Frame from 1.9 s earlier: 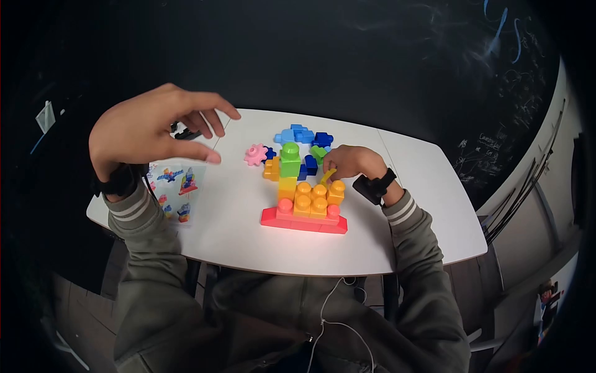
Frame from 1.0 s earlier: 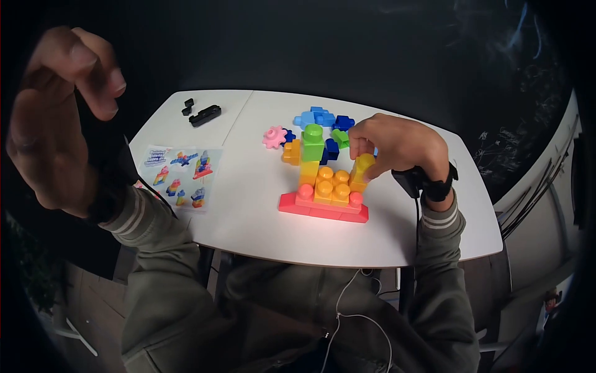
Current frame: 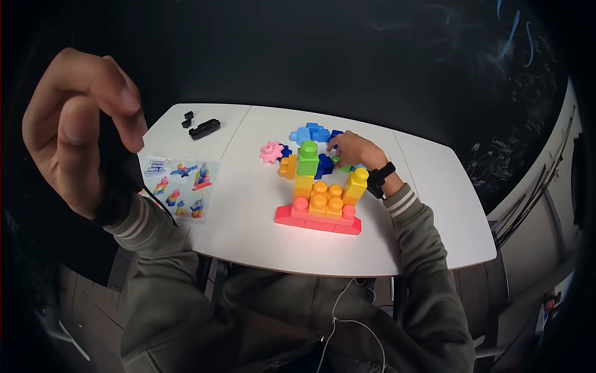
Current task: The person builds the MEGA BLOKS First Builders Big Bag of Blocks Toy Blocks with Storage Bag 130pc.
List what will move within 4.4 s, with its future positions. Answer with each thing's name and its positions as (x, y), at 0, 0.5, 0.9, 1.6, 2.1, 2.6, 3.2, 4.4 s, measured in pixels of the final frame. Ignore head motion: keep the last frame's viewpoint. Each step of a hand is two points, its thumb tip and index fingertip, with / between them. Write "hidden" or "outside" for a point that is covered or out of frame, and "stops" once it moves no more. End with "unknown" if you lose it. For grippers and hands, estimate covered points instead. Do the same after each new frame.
block structure with red base: (319, 204) (319, 204) (319, 204) (319, 204) (319, 204) (319, 204) (319, 204) (315, 217)
green block: (339, 163) (373, 158) (361, 169) (352, 206) stops
orange two-stud block: (288, 167) (288, 167) (288, 167) (283, 170) (301, 131) (327, 171) (329, 186) (311, 225)
left hand: (64, 113)/(122, 92) (99, 143)/(135, 105) (128, 157)/(145, 113) (290, 165)/(291, 157) (301, 138)/(314, 125) (331, 187)/(335, 159) (319, 181)/(326, 173) (296, 224)/(290, 174)
right hand: (338, 167)/(330, 148) (378, 155)/(367, 139) (368, 170)/(360, 154) (405, 159)/(388, 113) (432, 186)/(418, 124) (462, 177)/(431, 136) (424, 183)/(410, 135) (338, 228)/(344, 185)

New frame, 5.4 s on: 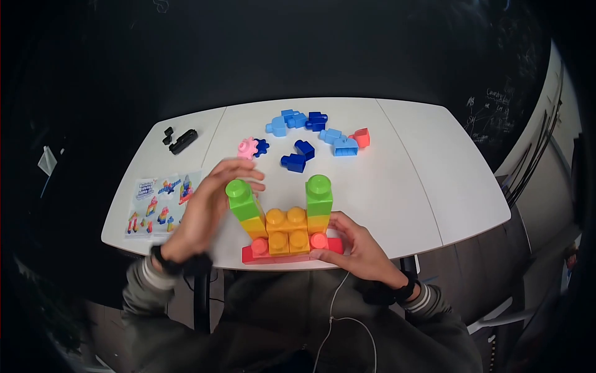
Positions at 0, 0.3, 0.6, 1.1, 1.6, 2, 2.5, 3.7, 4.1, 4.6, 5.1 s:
dark blue block: (304, 149) (304, 149) (300, 157) (262, 133) (299, 210) (297, 186) (297, 196) (298, 209) stops
dark blue block: (293, 162) (295, 161) (292, 160) (246, 118) (268, 168) (284, 204) (283, 211) (276, 211) (277, 211) (275, 210) (272, 209)
left hand: (228, 168)/(256, 163) (295, 164)/(304, 136) (292, 171)/(306, 146) (256, 153)/(262, 107) (278, 227)/(251, 185) (263, 203)/(287, 166) (269, 217)/(300, 173) (268, 206)/(303, 179) (272, 221)/(267, 189) (283, 220)/(280, 192) (274, 210)/(276, 169)

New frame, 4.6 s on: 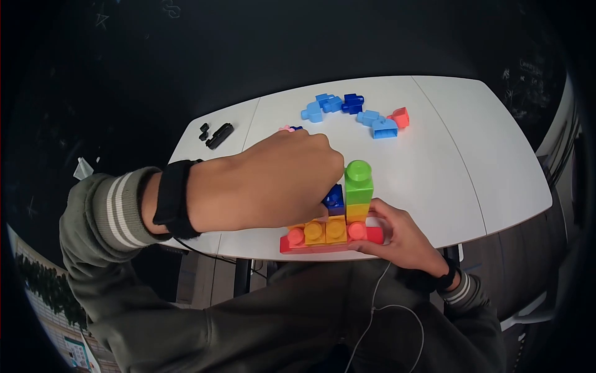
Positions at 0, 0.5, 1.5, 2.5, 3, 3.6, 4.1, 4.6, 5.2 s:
dark blue block: (352, 108) (352, 108) (356, 108) (341, 156) (336, 165) (333, 165) (313, 152) (295, 172) (309, 185)
dark blue block: (353, 99) (353, 99) hidden (349, 132) (353, 158) (339, 157) (324, 138) (276, 153) (289, 168)
left hand: (318, 211)/(314, 182) (308, 201)/(309, 158) (356, 118)/(360, 98) (342, 136)/(350, 123) (348, 159)/(365, 162) (325, 179)/(348, 155) (307, 161)/(333, 134) (283, 190)/(277, 134) (331, 196)/(263, 153)

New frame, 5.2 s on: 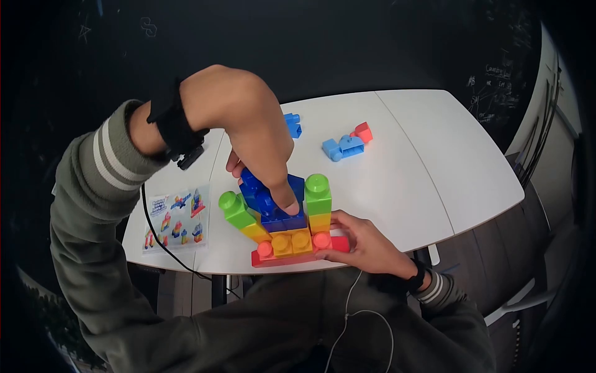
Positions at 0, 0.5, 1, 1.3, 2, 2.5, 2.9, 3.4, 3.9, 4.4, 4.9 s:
dark blue block: (273, 200) (270, 201) (278, 205) (280, 205) (288, 205) stops
dark blue block: (253, 185) (246, 186) (255, 188) (254, 189) (262, 178) (252, 168) (253, 188) (251, 190) (268, 191) (273, 199) (269, 206)
left hand: (293, 209)/(231, 173) (282, 218)/(241, 181) (301, 224)/(248, 195) (312, 217)/(242, 186) (301, 193)/(253, 177) (254, 185)/(257, 156) (263, 206)/(255, 174) (256, 213)/(254, 176) (275, 223)/(269, 179) (283, 227)/(283, 183) (273, 234)/(281, 185)

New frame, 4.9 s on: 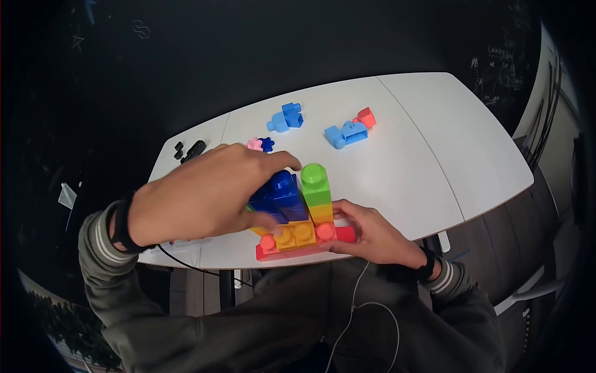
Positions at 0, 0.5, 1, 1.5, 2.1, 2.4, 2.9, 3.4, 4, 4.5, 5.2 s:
block structure with red base: (291, 225) (291, 223) (292, 223) (308, 240) (309, 239) (298, 233) (287, 231) (266, 218) (266, 216) (267, 215) (270, 219)
dark blue block: (264, 198) (193, 209) stops
light blue single-stud block: (295, 120) (295, 120) (295, 120) (295, 120) (295, 120) (295, 120) (295, 120) (293, 119) (231, 117) (207, 166) (221, 181)
left hand: (273, 227)/(279, 175) (241, 215)/(242, 186) (268, 230)/(261, 191) (287, 243)/(273, 218) (289, 238)/(276, 215) (279, 231)/(265, 209) (291, 245)/(263, 195) (268, 227)/(259, 207) (268, 227)/(253, 195) (266, 222)/(254, 195) (275, 239)/(258, 205)

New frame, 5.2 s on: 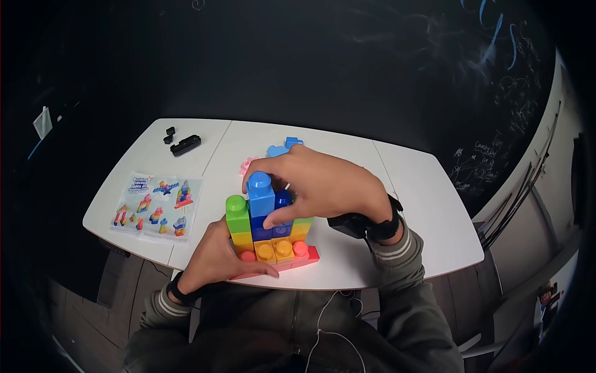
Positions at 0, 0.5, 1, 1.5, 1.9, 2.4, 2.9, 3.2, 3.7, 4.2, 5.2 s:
block structure with red base: (272, 240) (271, 238) (269, 234) (270, 235) (270, 235) (270, 235) (269, 234) (265, 238) (250, 240) (257, 239) (262, 238)
light blue single-stud block: (294, 142) (294, 142) (294, 143) (295, 152) (303, 133) (292, 174) (281, 187) (270, 198) stops
light blue rounded block: (277, 151) (277, 151) (277, 151) (277, 151) (277, 151) (277, 151) (277, 151) (277, 151) (277, 151) (278, 161) (226, 171)
left hand: (275, 259)/(261, 223) (273, 263)/(262, 226) (267, 261)/(263, 225) (268, 263)/(262, 225) (267, 261)/(263, 230) (267, 263)/(263, 223) (268, 262)/(263, 223) (262, 271)/(260, 227) (250, 271)/(249, 226) (250, 267)/(252, 229) (255, 268)/(257, 227)
right hand: (265, 223)/(253, 185) (272, 227)/(252, 182) (288, 149)/(289, 131) (296, 158)/(292, 141) (307, 138)/(295, 119) (296, 186)/(279, 157) (284, 204)/(266, 161) (339, 183)/(329, 160) (329, 182)/(322, 161) (276, 171)/(277, 158) (287, 184)/(233, 142)

